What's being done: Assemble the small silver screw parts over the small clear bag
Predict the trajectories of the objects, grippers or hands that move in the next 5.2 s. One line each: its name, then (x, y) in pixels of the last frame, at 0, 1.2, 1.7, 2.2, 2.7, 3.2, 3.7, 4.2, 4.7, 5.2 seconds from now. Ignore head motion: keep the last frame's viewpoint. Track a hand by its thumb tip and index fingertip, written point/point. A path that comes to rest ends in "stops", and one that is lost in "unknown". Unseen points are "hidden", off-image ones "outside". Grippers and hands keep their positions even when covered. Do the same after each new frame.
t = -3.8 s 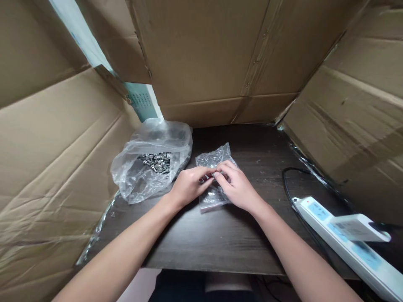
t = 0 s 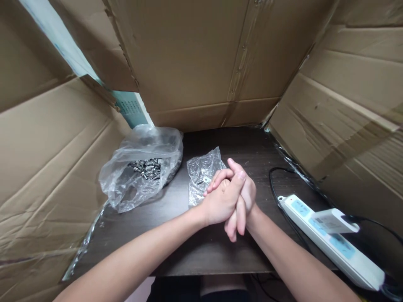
small silver screw assembly: hidden hidden hidden hidden hidden hidden (145, 173) (187, 171) (203, 179) (203, 177)
left hand: (244, 171)/(234, 206) (231, 176)/(231, 214) (263, 218)/(237, 241) (242, 187)/(246, 232) (144, 171)/(152, 163) (146, 173)/(150, 169) (144, 172)/(147, 168) (188, 174)/(194, 168) (203, 183)/(208, 165) (202, 185)/(206, 182)
right hand: (232, 160)/(216, 188) (194, 239)/(224, 252) (251, 155)/(224, 175) (236, 166)/(216, 192) (218, 177)/(211, 197) (211, 175)/(209, 195) (209, 175)/(208, 195) (201, 177)/(202, 180) (204, 178)/(203, 177) (206, 173)/(203, 171)

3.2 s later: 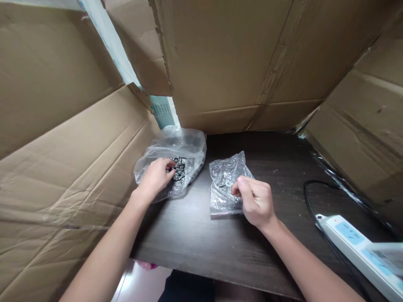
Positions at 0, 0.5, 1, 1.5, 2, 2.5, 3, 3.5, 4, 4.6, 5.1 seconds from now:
small silver screw assembly: hidden (171, 169) (212, 172) (228, 182) (228, 180) (224, 182) (226, 184) (223, 184) (223, 184) (223, 182) (225, 184)
left hand: (172, 170)/(175, 166) (171, 168)/(173, 165) (214, 175)/(219, 170) (228, 186)/(235, 168) (227, 188)/(230, 186) (224, 189)/(227, 184) (224, 190)/(225, 185) (221, 191)/(222, 187) (221, 189)/(223, 184) stops
right hand: (239, 179)/(235, 199) (237, 178)/(234, 199) (227, 179)/(227, 183) (229, 181)/(228, 180) (232, 177)/(229, 174) (227, 184)/(221, 172) (227, 185)/(220, 166) (225, 183)/(219, 167) (225, 185)/(220, 165) (225, 182)/(220, 170) (227, 189)/(219, 171)

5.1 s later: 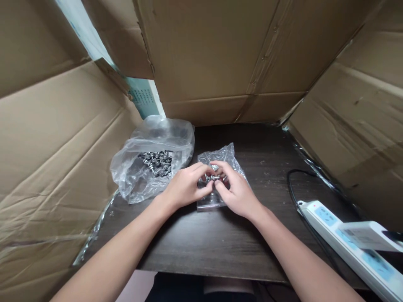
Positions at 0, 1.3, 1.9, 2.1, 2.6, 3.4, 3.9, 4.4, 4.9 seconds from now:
right hand: (216, 182)/(208, 164) (217, 174)/(215, 180) (225, 177)/(214, 171) (228, 175)/(217, 178) (224, 175)/(215, 172) (218, 172)/(218, 183) (218, 176)/(216, 178) (217, 176)/(217, 183) (218, 174)/(222, 185)

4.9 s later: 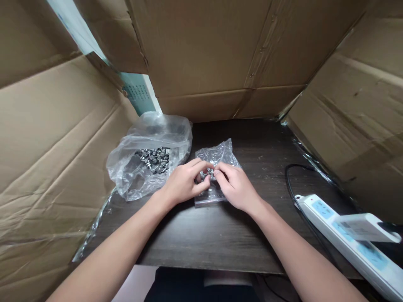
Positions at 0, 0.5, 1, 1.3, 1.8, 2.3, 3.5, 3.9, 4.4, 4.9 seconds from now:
left hand: (207, 177)/(213, 170) (206, 179)/(207, 176) (207, 178)/(207, 176) (206, 178)/(207, 175) (204, 178)/(207, 175) (207, 178)/(207, 173) (202, 181)/(200, 180) (204, 181)/(203, 179) (212, 176)/(212, 170) (210, 177)/(212, 172)
right hand: (215, 170)/(219, 180) (214, 171)/(216, 181) (214, 171)/(216, 181) (213, 172)/(214, 181) (212, 173)/(218, 184) (211, 173)/(211, 180) (214, 173)/(210, 181) (213, 174)/(217, 184) (219, 167)/(221, 178) (216, 172)/(215, 175)

